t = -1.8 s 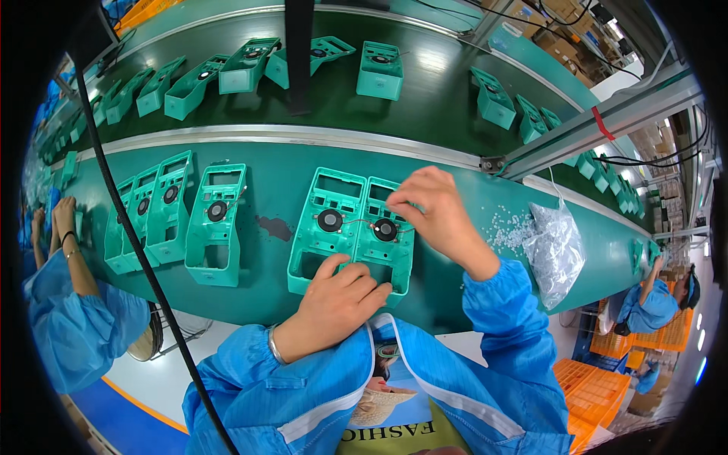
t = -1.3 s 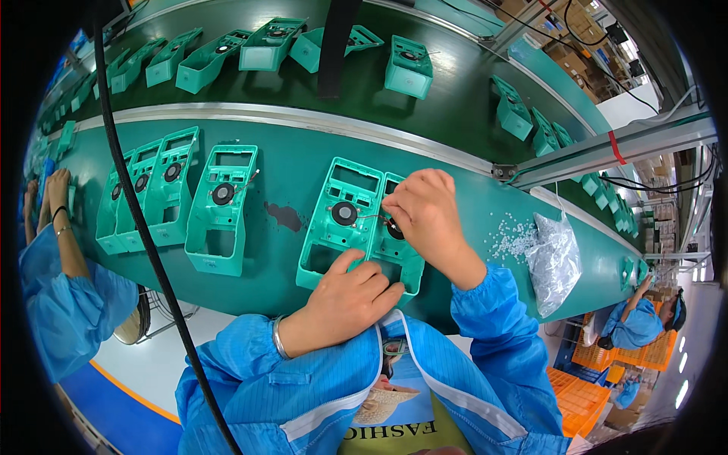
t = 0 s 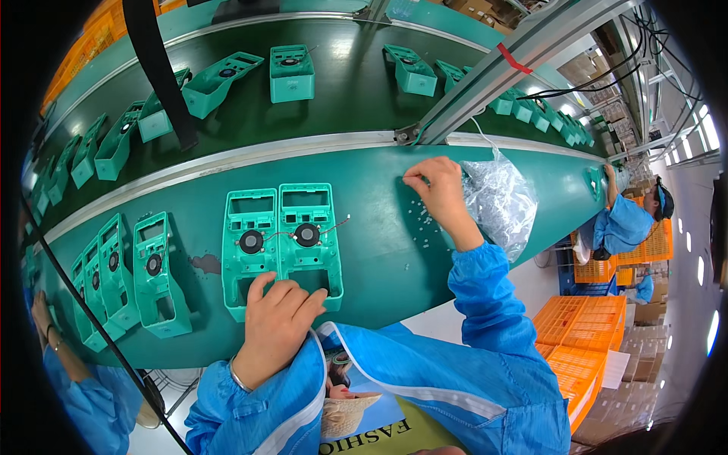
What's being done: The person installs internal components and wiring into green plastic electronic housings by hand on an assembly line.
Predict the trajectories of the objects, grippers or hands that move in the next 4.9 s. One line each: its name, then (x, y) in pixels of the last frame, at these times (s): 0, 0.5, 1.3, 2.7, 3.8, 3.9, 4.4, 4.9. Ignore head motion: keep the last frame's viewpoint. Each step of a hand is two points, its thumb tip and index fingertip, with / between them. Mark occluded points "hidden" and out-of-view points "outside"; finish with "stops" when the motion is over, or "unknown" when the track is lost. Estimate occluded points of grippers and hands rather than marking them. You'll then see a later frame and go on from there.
left hand: (319, 311)/(321, 293) (320, 312)/(323, 294) (325, 308)/(331, 294) (349, 303)/(355, 288) (343, 304)/(350, 288) (344, 304)/(350, 289) (345, 306)/(351, 290) (342, 293)/(349, 277)
right hand: (407, 180)/(410, 177) (410, 183)/(411, 181) (350, 239)/(346, 234) (348, 242)/(348, 239) (349, 248)/(343, 242) (348, 250)/(343, 243) (352, 252)/(342, 242) (377, 239)/(367, 224)

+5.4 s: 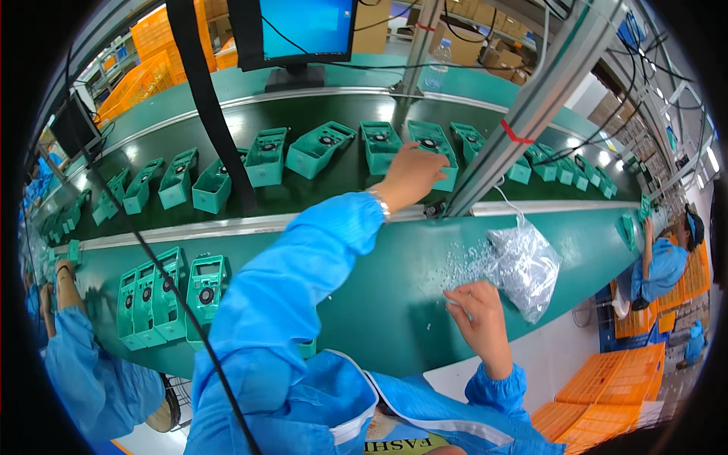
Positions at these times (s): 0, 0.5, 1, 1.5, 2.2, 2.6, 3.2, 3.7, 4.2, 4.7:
green plastic housing with fan: (433, 154) (450, 162) stops
green plastic housing with fan: (320, 148) (320, 148) (354, 138) (341, 193) (344, 292) (344, 293) (349, 294) (347, 292) (344, 299) (348, 299)
green plastic housing with fan: (381, 146) (381, 146) (390, 144) (378, 203) (391, 299) (392, 300) (399, 301) (399, 295) (392, 155) (392, 160)
left hand: (442, 178)/(443, 169) (378, 167)/(369, 138) (386, 162)/(387, 145) (365, 210)/(357, 208) (372, 348)/(369, 341) (373, 349)/(370, 340) (381, 349)/(374, 346) (381, 343)/(379, 334) (387, 172)/(379, 170) (340, 330)/(340, 306)
right hand: (450, 307)/(448, 294) (450, 316)/(450, 302) (477, 276)/(478, 269) (451, 244)/(453, 242) (443, 239)/(444, 236) (444, 244)/(443, 243) (396, 279)/(394, 276) (443, 278)/(444, 271) (452, 282)/(454, 278) (346, 275)/(346, 270)

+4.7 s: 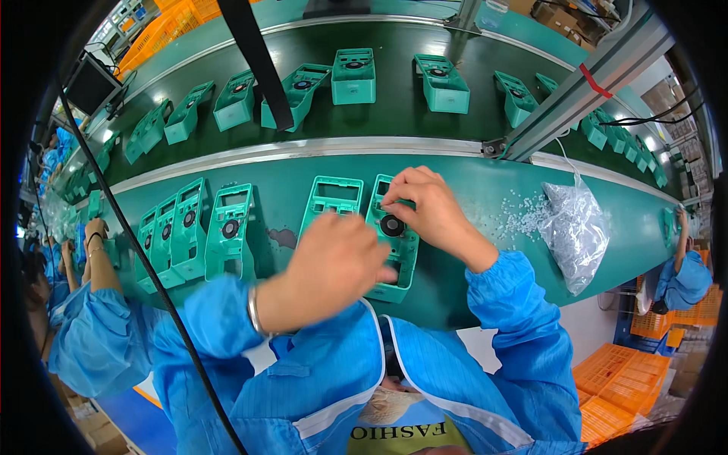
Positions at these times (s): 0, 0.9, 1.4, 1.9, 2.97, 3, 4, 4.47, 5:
green plastic housing with fan: (391, 237) (396, 235) (393, 233) (395, 233) (411, 228) stops
left hand: (379, 272)/(382, 245) (390, 295)/(395, 282) (384, 289)/(390, 279) (385, 293)/(391, 280) (412, 297)/(424, 282) (412, 297)/(424, 282) (419, 298)/(416, 295) stops
right hand: (391, 210)/(391, 204) (387, 221)/(386, 215) (486, 207)/(487, 199) (504, 211)/(505, 209) (440, 239)/(440, 233) (441, 238)/(440, 233) (440, 238)/(440, 236) (441, 238)/(440, 237) (447, 241)/(442, 238)

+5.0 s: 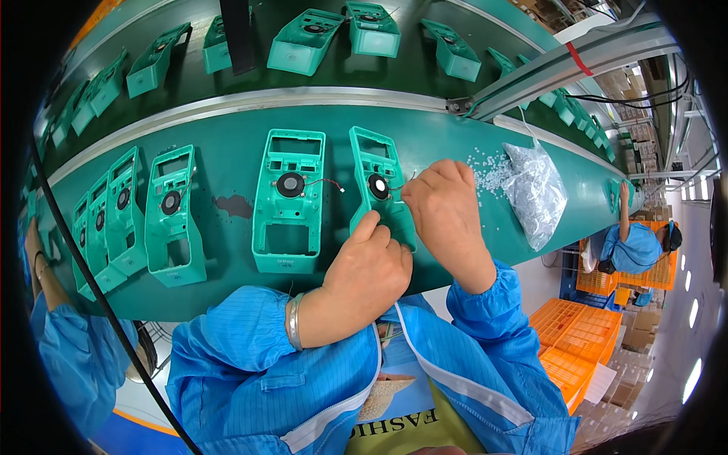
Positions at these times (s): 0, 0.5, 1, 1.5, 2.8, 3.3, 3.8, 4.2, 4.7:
green plastic housing with fan: (381, 190) (403, 201) (389, 207) (386, 209) (390, 202) (394, 129) (388, 137) stops
left hand: (389, 262)/(387, 259) (365, 252)/(371, 248) (355, 255)/(370, 235) (351, 245)/(364, 237) (355, 242)/(368, 234) (367, 167)/(373, 156) (359, 218)/(372, 183) (293, 251)/(296, 225) (279, 254)/(277, 233)
right hand: (414, 201)/(409, 197) (428, 201)/(431, 195) (406, 238)/(406, 230) (411, 243)/(404, 234) (414, 230)/(412, 221) (483, 173)/(485, 169) (461, 157)/(461, 155) (464, 155)/(466, 152) (461, 161)/(463, 156)

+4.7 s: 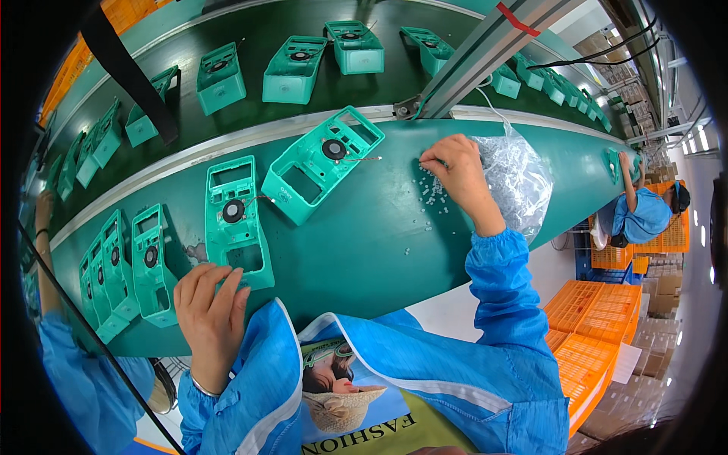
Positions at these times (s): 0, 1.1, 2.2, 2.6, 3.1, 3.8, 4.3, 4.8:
green plastic housing with fan: (235, 222) (235, 222) (245, 245) (242, 201) (261, 169) (243, 145) (240, 146) (240, 74)
green plastic housing with fan: (324, 163) (324, 163) (324, 163) (324, 163) (324, 163) (290, 151) (292, 146) (286, 74)
green plastic housing with fan: (221, 77) (221, 77) (221, 77) (221, 77) (221, 77) (221, 77) (269, 60) (187, 15)
green plastic housing with fan: (150, 108) (150, 108) (150, 108) (150, 108) (150, 108) (150, 108) (218, 66) (132, 94)
left hand: (243, 291)/(236, 273) (235, 293)/(227, 272) (278, 307)/(274, 292) (258, 255)/(254, 241) (267, 234)/(269, 210) (219, 128)/(219, 103) (256, 88)/(267, 64) (182, 57)/(173, 54)
right hand: (424, 164)/(426, 159) (423, 163)/(424, 160) (282, 222)/(277, 219) (336, 199)/(332, 195) (338, 204)/(336, 201) (314, 191)/(311, 187) (254, 206)/(252, 200) (257, 112)/(250, 113)

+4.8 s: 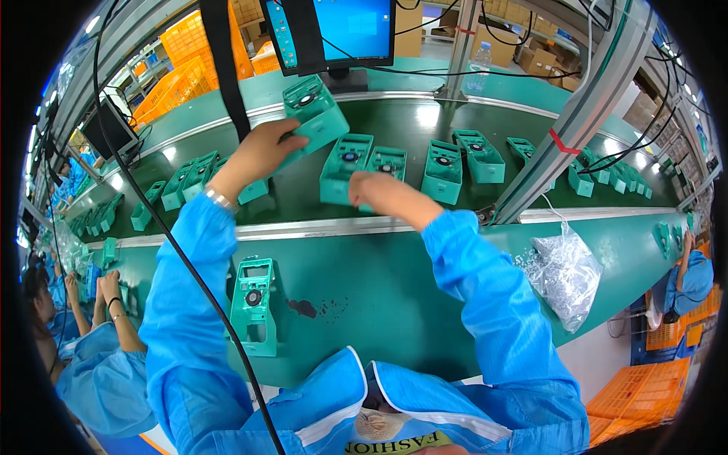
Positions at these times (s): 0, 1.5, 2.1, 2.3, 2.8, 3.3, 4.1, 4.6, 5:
green plastic housing with fan: (346, 167) (369, 162) stops
green plastic housing with fan: (384, 174) (401, 172) stops
green plastic housing with fan: (315, 114) (401, 311) (397, 311) (397, 311) (398, 310) (400, 307) (401, 307) (403, 306) (398, 301)
green plastic housing with fan: (260, 163) (339, 291) stops
left hand: (305, 146)/(294, 139) (389, 361)/(399, 352) (391, 364)/(401, 352) (390, 364)/(401, 351) (387, 363)/(397, 352) (386, 364)/(397, 348) (391, 363)/(400, 349) (384, 357)/(397, 347) (369, 345)/(389, 336)
right hand: (360, 204)/(355, 204) (394, 284)/(393, 283) (396, 290)/(391, 287) (398, 296)/(391, 291) (479, 266)/(474, 253) (500, 268)/(501, 265) (502, 265)/(502, 265) (501, 267)/(501, 265) (491, 270)/(490, 266)

